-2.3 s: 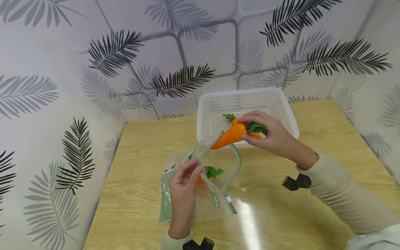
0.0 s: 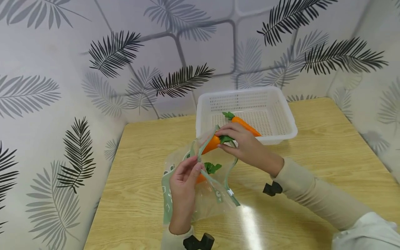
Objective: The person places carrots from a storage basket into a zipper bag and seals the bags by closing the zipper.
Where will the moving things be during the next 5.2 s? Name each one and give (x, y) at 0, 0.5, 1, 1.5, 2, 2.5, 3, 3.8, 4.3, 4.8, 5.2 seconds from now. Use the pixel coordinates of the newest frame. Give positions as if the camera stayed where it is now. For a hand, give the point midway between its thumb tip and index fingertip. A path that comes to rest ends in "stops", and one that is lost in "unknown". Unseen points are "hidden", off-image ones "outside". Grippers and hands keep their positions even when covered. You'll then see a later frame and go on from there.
orange toy carrot with green leaves: (212, 143) (213, 146) (201, 180) stops
right hand: (217, 140) (218, 141) (224, 139) (231, 132) (235, 118) (234, 112) (231, 119) (232, 121) (231, 123) (230, 127) (230, 128)

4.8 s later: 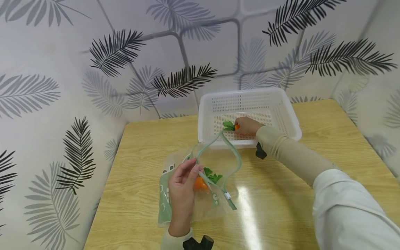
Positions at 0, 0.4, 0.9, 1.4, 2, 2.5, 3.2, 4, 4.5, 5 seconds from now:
orange toy carrot with green leaves: (243, 128) (243, 128) (247, 128) (250, 122) (252, 107) (256, 106) (249, 131) (229, 142) (222, 145) (219, 147)
right hand: (233, 129) (232, 129) (235, 127) (241, 117) (249, 103) (261, 101) (255, 124) (232, 140) (226, 144) (223, 146)

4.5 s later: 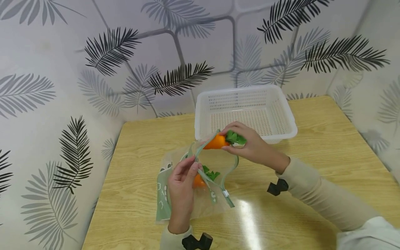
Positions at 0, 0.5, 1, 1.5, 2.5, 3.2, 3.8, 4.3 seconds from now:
clear zipper bag with green trim: (199, 181) (200, 181) (199, 181) (199, 181) (217, 176) (221, 169) (241, 154) (245, 154)
orange toy carrot with green leaves: (201, 181) (201, 181) (201, 181) (201, 181) (202, 183) hidden hidden (253, 181)
orange toy carrot with green leaves: (217, 142) (215, 144) (213, 145) (211, 169) (210, 166) (234, 168) (255, 170) (260, 169)
left hand: (197, 159) (198, 159) (198, 159) (197, 158) (198, 151) (201, 140) (188, 154) (192, 149)
right hand: (222, 141) (219, 143) (217, 143) (218, 140) (234, 129) (263, 122) (286, 108) (294, 108)

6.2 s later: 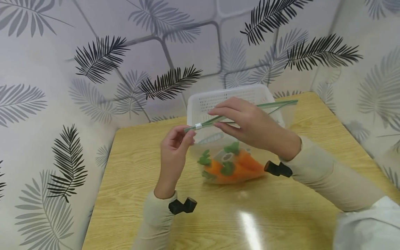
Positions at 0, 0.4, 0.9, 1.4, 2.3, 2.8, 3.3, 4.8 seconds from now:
clear zipper bag with green trim: (238, 147) (239, 146) (239, 145) (237, 146) (230, 147) (226, 146) (219, 148) (153, 147)
orange toy carrot with green leaves: (218, 172) (220, 171) (219, 170) (219, 171) (214, 170) (209, 170) (202, 170) (141, 167)
orange toy carrot with green leaves: (241, 171) (242, 171) (242, 170) (242, 171) (238, 170) (234, 170) (226, 171) (168, 172)
orange toy carrot with green leaves: (248, 162) (248, 160) (247, 160) (248, 160) (245, 160) (240, 159) (234, 162) (174, 164)
left hand: (194, 131) (200, 133) (199, 134) (195, 134) (185, 133) (180, 134) (169, 136) (107, 122)
right hand: (213, 122) (204, 132) (207, 132) (223, 126) (256, 112) (268, 110) (264, 116) (182, 116)

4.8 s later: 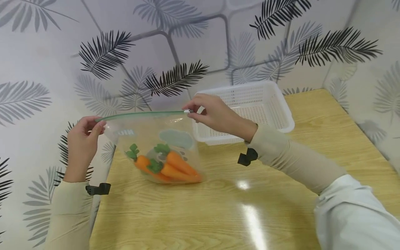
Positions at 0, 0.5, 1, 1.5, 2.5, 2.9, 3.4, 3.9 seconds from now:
clear zipper bag with green trim: (159, 146) (154, 134) (154, 121) (156, 107) (154, 123) (162, 138) (169, 151) hidden
orange toy carrot with green leaves: (146, 166) (140, 150) (143, 137) (148, 124) (150, 126) (155, 137) (156, 146) hidden
orange toy carrot with green leaves: (173, 172) (164, 160) (167, 145) (170, 129) hidden hidden hidden hidden
orange toy carrot with green leaves: (179, 163) (173, 154) (175, 140) (177, 123) (174, 124) (184, 125) (185, 133) hidden
left hand: (112, 120) (115, 103) (115, 96) (120, 87) (120, 127) (131, 154) (143, 177) unknown
right hand: (188, 115) (182, 102) (181, 92) (182, 82) (184, 119) (187, 151) (193, 173) unknown

